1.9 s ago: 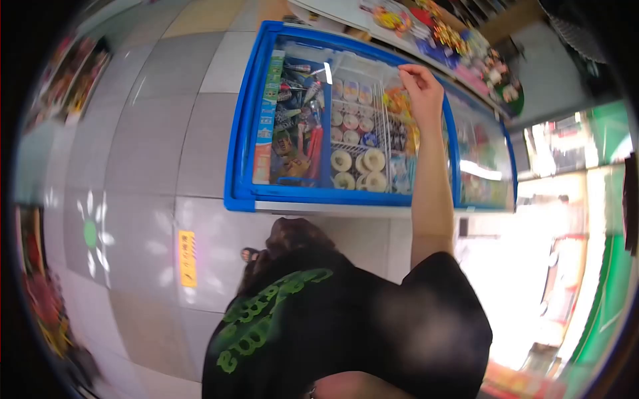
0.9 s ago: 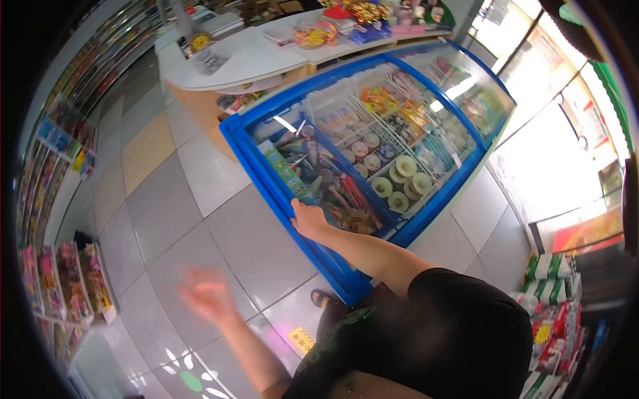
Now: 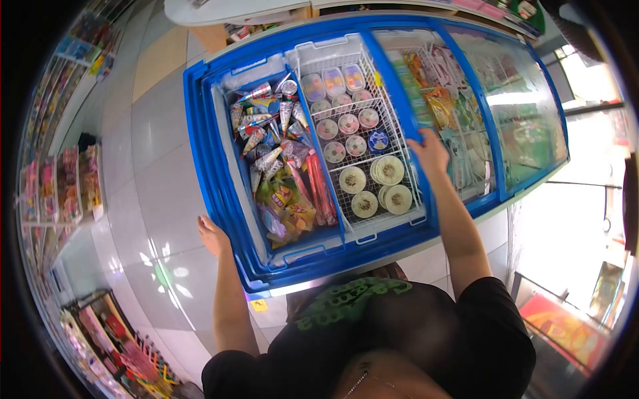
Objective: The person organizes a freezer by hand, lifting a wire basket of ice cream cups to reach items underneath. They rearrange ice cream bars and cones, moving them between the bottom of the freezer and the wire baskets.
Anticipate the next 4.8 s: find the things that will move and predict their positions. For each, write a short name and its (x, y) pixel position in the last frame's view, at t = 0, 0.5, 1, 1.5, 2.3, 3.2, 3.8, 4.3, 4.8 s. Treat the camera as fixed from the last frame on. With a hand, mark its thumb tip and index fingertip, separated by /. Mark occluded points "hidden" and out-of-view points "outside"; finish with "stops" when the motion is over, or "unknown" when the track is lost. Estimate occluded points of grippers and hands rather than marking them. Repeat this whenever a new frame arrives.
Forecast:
sliding glass freezer lid: (439, 115) (491, 101) (492, 94) stops
white wire basket of ice cream cups: (357, 140) (357, 140) (357, 140) (357, 140) (356, 137) (352, 141) (353, 133) (360, 131) (302, 136)
left hand: (204, 217)/(199, 217) (205, 215)/(198, 218) (203, 196)/(185, 195) (348, 82)/(329, 54) (323, 64)/(322, 50) (328, 41)/(322, 38) (329, 40)/(324, 37) (337, 7)/(321, 9) outside
right hand: (408, 142)/(421, 132) (468, 121)/(486, 103) (441, 161)/(447, 148) (372, 230)/(370, 225) (381, 229)/(392, 220) (385, 235)/(398, 234) (384, 242)/(397, 241) (402, 252)/(405, 252) (349, 276)/(354, 273)

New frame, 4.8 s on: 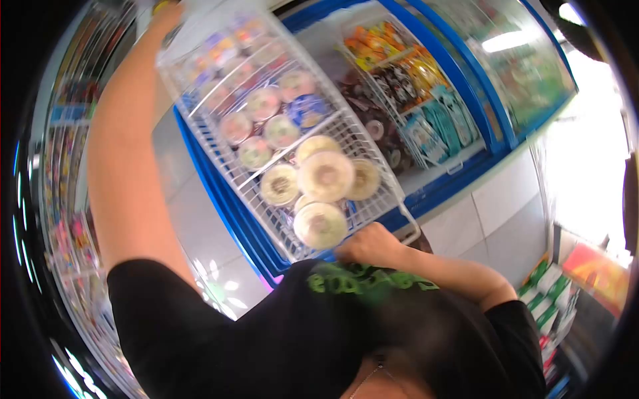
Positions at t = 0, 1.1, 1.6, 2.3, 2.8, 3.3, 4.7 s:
white wire basket of ice cream cups: (285, 135) (267, 171) stops
brown ice cream cup with white lid: (374, 130) (374, 130) (374, 130) (375, 124) (376, 128) (321, 168) (226, 251)
brown ice cream cup with white lid: (326, 175) (326, 175) (326, 175) (326, 175) (326, 175) (326, 175) (294, 194)
left hand: (182, 14)/(177, 15) (231, 158)/(220, 140) (280, 196)/(267, 171) (386, 133)/(371, 117) (389, 129)/(365, 123) (337, 178)/(292, 155) (237, 246)/(211, 249)
right hand: (342, 257)/(348, 253) (313, 251)/(312, 243) (486, 143)/(498, 133) (495, 111)/(505, 98) (493, 110)/(503, 97) (479, 100)/(488, 85) (291, 184)/(281, 174)

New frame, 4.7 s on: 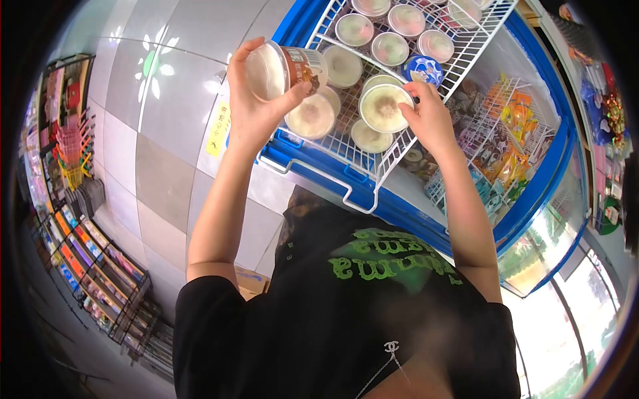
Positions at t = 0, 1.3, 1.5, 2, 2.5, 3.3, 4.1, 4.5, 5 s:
brown ice cream cup with white lid: (285, 72) (303, 151) (295, 112) (353, 69) (351, 71) (336, 67) stops
brown ice cream cup with white lid: (414, 156) (414, 156) (414, 156) (414, 156) (414, 156) (419, 150) (398, 121) (403, 101) (406, 106)
brown ice cream cup with white lid: (385, 108) (340, 68) (338, 68) hidden hidden hidden hidden hidden hidden
left hand: (308, 87)/(262, 43) (322, 176)/(298, 114) (322, 134)/(293, 75) (362, 98)/(363, 50) (363, 83)/(365, 51) (356, 94)/(354, 44) (361, 150)/(366, 116) (369, 135)/(364, 94) (429, 69)/(435, 31)
right hand: (406, 104)/(411, 87) (337, 75)/(352, 65) (345, 78)/(359, 62) (457, 179)/(459, 172) (413, 155)/(417, 155) (417, 147)/(432, 156) (409, 133)/(421, 96) (415, 119)/(430, 98) (419, 149)/(418, 147)

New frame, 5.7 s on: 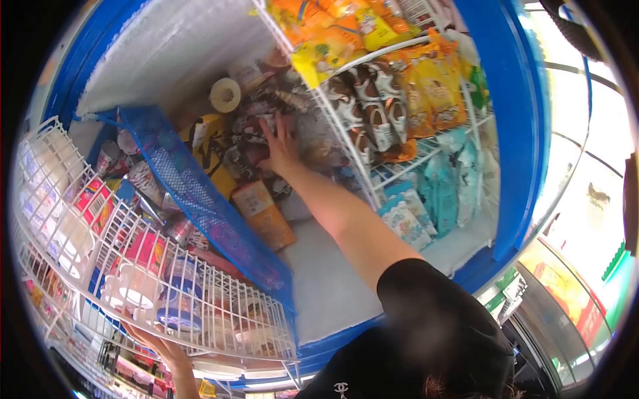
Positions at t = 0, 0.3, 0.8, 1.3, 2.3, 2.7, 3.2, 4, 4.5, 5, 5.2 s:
bunch of brown-and-white wrapped ice cream bars: hidden (259, 139) (267, 174) (377, 105) (393, 114) hidden hidden hidden hidden hidden hidden
bunch of brown-and-white wrapped ice cream bars: hidden hidden hidden hidden (275, 160) (353, 188) (396, 123) (366, 106) (363, 130) stops
left hand: (159, 327)/(120, 313) (168, 336)/(131, 323) (157, 327)/(121, 311) (156, 324)/(121, 310) (162, 325)/(129, 312) (144, 332)/(109, 325) (391, 166)/(370, 119) (386, 149)/(353, 112) (330, 174)/(332, 164) (309, 222)/(309, 219) (319, 209)/(316, 205)
right hand: (263, 165)/(267, 121) (267, 144)/(262, 121) (289, 206)/(296, 180) (386, 163)/(397, 115) (280, 172)/(291, 161) (408, 190)/(368, 183) (397, 181)/(415, 138) (395, 131)/(407, 98) (383, 149)/(404, 102) (494, 166)/(524, 133) (527, 157)/(553, 134)

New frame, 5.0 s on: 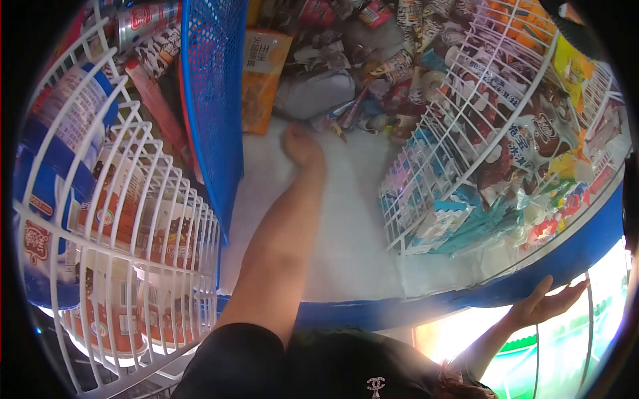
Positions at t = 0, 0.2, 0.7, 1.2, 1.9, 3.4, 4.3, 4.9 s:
small brown ice cream cup: hidden hidden (412, 123) (412, 123) (412, 123) (412, 123) (429, 121) (414, 128)
left hand: (297, 124)/(297, 121) (324, 121)/(322, 114) (372, 124)/(383, 122) (382, 126)/(384, 122) (402, 128)/(399, 131) (401, 124)/(399, 115) (423, 130)/(430, 117) (410, 137)/(415, 128)
right hand: (556, 271)/(586, 279) (553, 273)/(573, 278) (555, 296)/(552, 293) (559, 286)/(550, 286) (550, 297)/(544, 293) (548, 277)/(546, 276) (550, 280)/(548, 277) (548, 288)/(547, 284)

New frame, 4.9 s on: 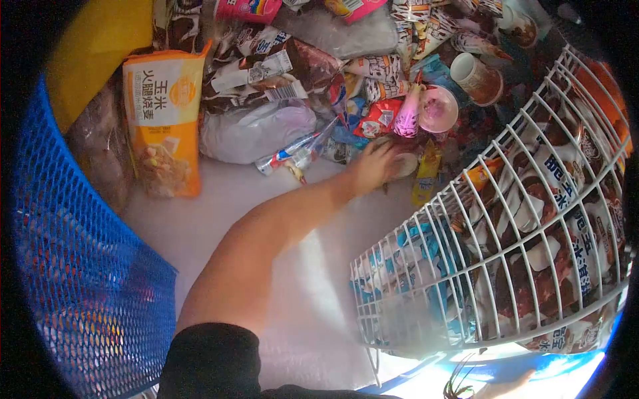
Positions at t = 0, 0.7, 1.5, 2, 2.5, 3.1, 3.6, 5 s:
brown-and-white wrapped ice cream bar: (255, 78) (255, 78) (255, 78) (252, 43) (575, 354) (598, 301) (573, 271) (573, 271)
yellow-orange wrapped ice cream bars: hidden hidden (583, 260) (583, 260) (583, 260) (573, 237) (599, 259) (593, 235)
left hand: (393, 174)/(400, 162) (357, 141)/(359, 118) (350, 167)/(368, 133) (272, 65)/(238, 37) unknown
right hand: (529, 366)/(529, 356) (531, 361)/(534, 351) (533, 357)/(544, 348) (533, 369)/(555, 355) outside/(551, 393) (567, 219)/(561, 189) (581, 273)/(585, 256) (571, 241)/(571, 232)

